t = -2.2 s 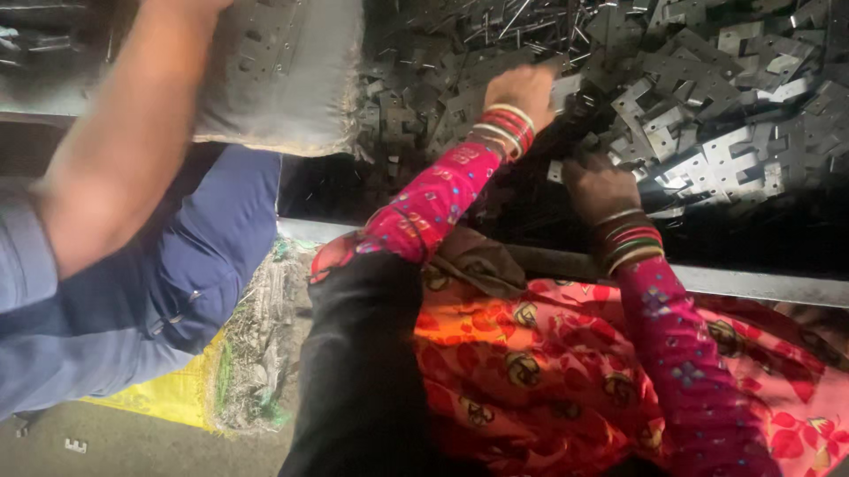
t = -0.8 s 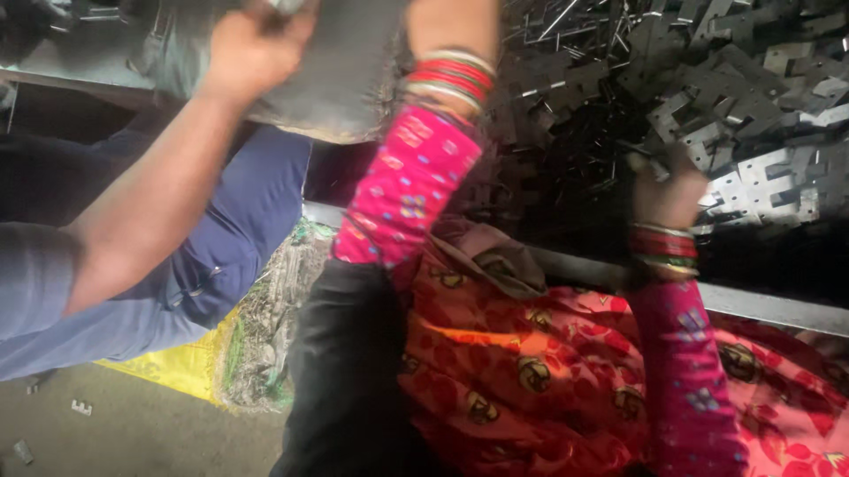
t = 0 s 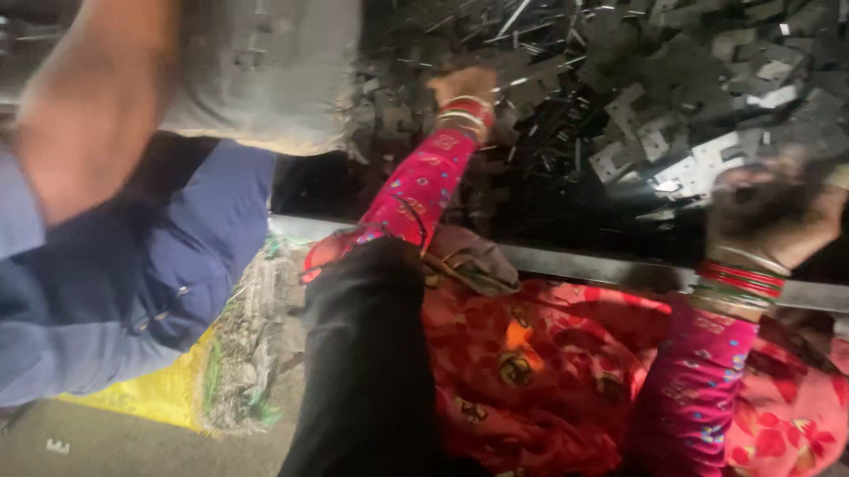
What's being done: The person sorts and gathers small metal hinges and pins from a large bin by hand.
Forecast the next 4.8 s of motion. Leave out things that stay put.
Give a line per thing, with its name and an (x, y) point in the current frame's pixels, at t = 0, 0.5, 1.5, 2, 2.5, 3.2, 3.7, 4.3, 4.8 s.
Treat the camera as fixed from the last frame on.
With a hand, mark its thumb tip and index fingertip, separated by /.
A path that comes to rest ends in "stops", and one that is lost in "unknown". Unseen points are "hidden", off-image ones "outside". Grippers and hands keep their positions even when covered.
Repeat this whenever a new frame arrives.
steel hinge: hidden hidden (609, 101) (428, 75) (249, 50) (249, 50) (249, 50) hidden hidden
steel hinge: hidden hidden hidden hidden hidden hidden (551, 62) (601, 87) (471, 72)
left hand: (484, 92)/(482, 87) (483, 84)/(478, 82) (609, 111)/(592, 85) (417, 43)/(412, 35) (377, 4)/(375, 22) (517, 101)/(521, 88) (548, 55)/(526, 32) (613, 90)/(614, 79) (393, 13)/(390, 26)
right hand: (834, 185)/(798, 172) (565, 177)/(565, 168) (670, 153)/(656, 154) (590, 176)/(622, 134) (598, 172)/(623, 162) (758, 176)/(740, 182) (576, 140)/(592, 126) (683, 153)/(670, 145) (564, 154)/(585, 135)

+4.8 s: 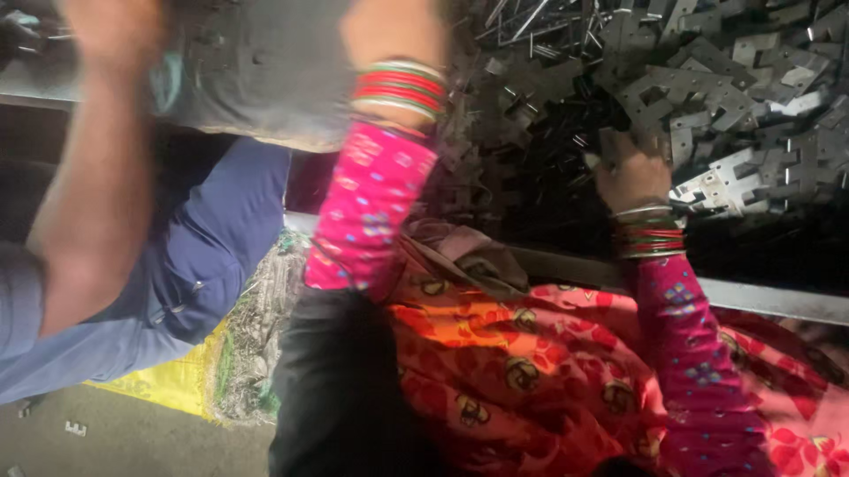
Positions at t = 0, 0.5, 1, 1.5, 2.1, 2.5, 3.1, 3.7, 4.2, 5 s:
steel hinge: (496, 71) (381, 53) (281, 38) (281, 38) hidden hidden hidden hidden hidden hidden
steel hinge: hidden hidden hidden (598, 41) (650, 165) (566, 27) (269, 39) (269, 39) (269, 39) hidden
steel hinge: hidden hidden hidden hidden hidden hidden hidden hidden (582, 52) (594, 85)
left hand: (419, 9)/(415, 21) outside/(430, 9) (513, 111)/(508, 116) outside/(604, 22) (644, 194)/(622, 147) (514, 15)/outside unknown
right hand: (587, 157)/(609, 139) (634, 144)/(647, 133) (807, 175)/(774, 171) (573, 165)/(564, 143) (694, 152)/(656, 148) (634, 142)/(655, 115) (726, 159)/(731, 152) (628, 119)/(645, 119) (594, 146)/(604, 128) (601, 137)/(607, 138)

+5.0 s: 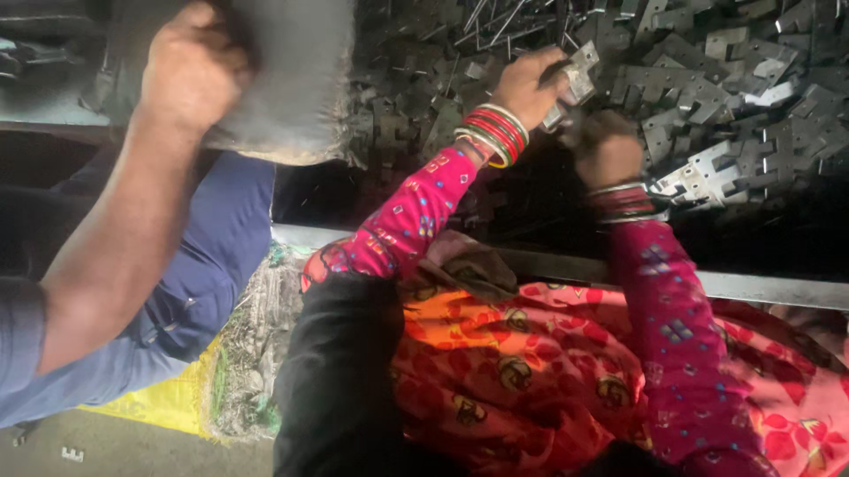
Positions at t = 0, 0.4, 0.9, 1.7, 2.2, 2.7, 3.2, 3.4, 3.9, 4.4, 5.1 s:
steel hinge: (572, 82) (586, 80) (579, 90) (387, 71) (258, 59) (258, 59) (258, 59) (258, 59) (258, 59) (258, 59) hidden
steel hinge: hidden hidden hidden hidden hidden hidden (543, 95) (563, 69) (630, 174) (528, 81) (575, 159)
left hand: (570, 67)/(567, 41) (579, 79)/(585, 62) (576, 83)/(571, 53) (462, 71)/(454, 71) (397, 33)/(390, 38) (460, 119)/(458, 119) (540, 92)/(529, 78) (559, 66)/(554, 39) (625, 196)/(614, 154) (512, 70)/(509, 34) (569, 153)/(580, 130)
right hand: (583, 133)/(588, 134) (587, 150)/(604, 133) (552, 148)/(556, 131) (576, 174)/(597, 157) (598, 177)/(617, 163) (793, 169)/(735, 162) (513, 178)/(531, 165) (559, 167)/(571, 149) (662, 150)/(632, 167) (616, 174)/(648, 126) (627, 156)/(636, 163)

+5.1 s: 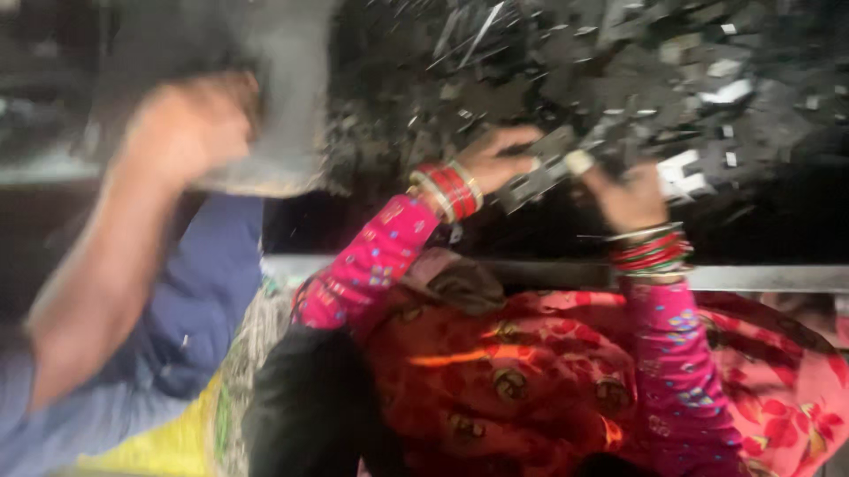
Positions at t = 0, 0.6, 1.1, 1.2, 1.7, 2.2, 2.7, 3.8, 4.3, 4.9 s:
steel hinge: (537, 168) (557, 173) (516, 170) (513, 167) (527, 164) (569, 173) hidden (236, 89) hidden hidden
steel hinge: hidden hidden hidden hidden hidden hidden hidden hidden (499, 103) (527, 128)
left hand: (531, 163)/(539, 141) (527, 156)/(532, 173) (526, 174)/(528, 161) (522, 172)/(524, 160) (536, 171)/(546, 156) (567, 195)/(566, 156) (382, 79)/(378, 60) (472, 179)/(467, 173) (486, 81)/(476, 67) (532, 100)/(525, 106)
right hand: (583, 162)/(594, 167) (636, 158)/(630, 159) outside outside (745, 106)/(688, 110) (603, 152)/(569, 158) (663, 196)/(669, 175) (785, 158)/(763, 133) (510, 181)/(509, 173) (668, 142)/(642, 145)

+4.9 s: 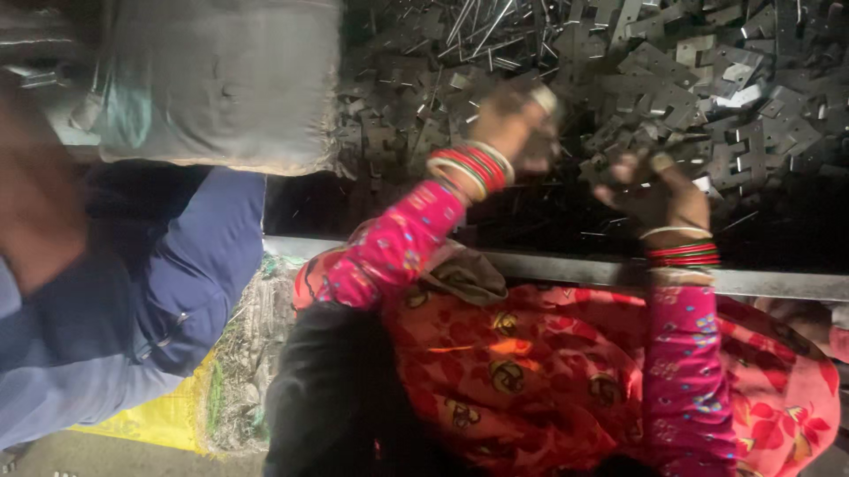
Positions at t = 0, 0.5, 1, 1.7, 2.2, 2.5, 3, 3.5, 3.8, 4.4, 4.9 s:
steel hinge: (541, 130) (562, 136) (554, 135) hidden hidden hidden hidden hidden hidden hidden hidden
steel hinge: hidden hidden hidden hidden hidden hidden (537, 134) (565, 77) (549, 58) (479, 61) hidden
left hand: (549, 101)/(540, 107) (549, 135)/(550, 119) (549, 141)/(546, 131) (232, 51)/(229, 52) (455, 93)/(455, 93) (460, 103)/(458, 87) (514, 115)/(505, 116) (553, 98)/(551, 73) (509, 18)/(550, 48) (467, 93)/(463, 84) (319, 29)/(321, 39)
right hand: (684, 152)/(656, 154) (581, 175)/(572, 157) (598, 176)/(597, 169) (570, 183)/(595, 152) (703, 162)/(701, 162) (725, 154)/(690, 161) (556, 156)/(572, 146) (714, 140)/(707, 143) (672, 166)/(666, 167) (651, 164)/(701, 145) (667, 154)/(720, 169)

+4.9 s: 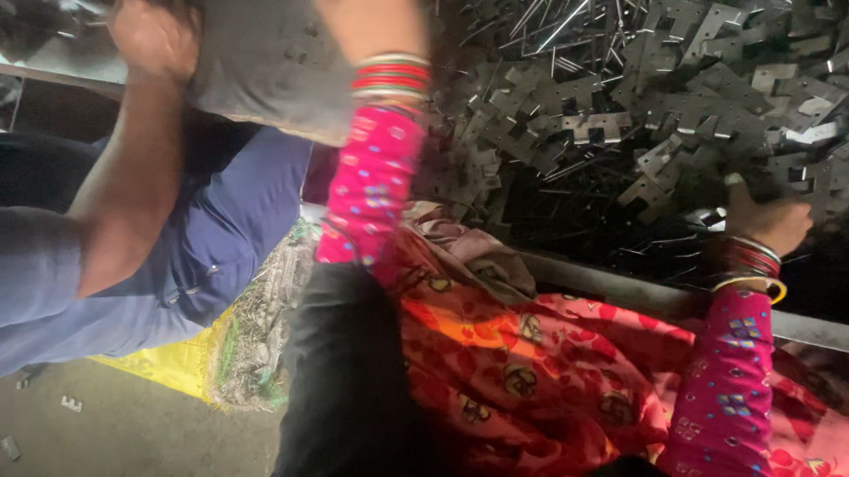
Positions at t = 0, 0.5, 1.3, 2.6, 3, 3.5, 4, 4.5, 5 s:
steel hinge: hidden hidden (648, 83) hidden (331, 29) stops
steel hinge: hidden hidden hidden hidden hidden hidden (649, 92) (628, 102) (639, 89)
left hand: (401, 5)/(401, 16) (545, 148)/(546, 144) (622, 55)/(642, 59) (322, 24)/(324, 30) (533, 102)/(532, 98) (533, 136)/(531, 137) (626, 56)/(644, 69) (612, 97)/(621, 79) (635, 84)/(637, 66)
right hand: (730, 185)/(785, 210) (832, 203)/(796, 190) (686, 178)/(697, 175) (687, 206)/(734, 222) (722, 208)/(725, 202) (731, 206)/(721, 188) (589, 180)/(610, 184) (580, 178)/(608, 180) (745, 177)/(728, 181)

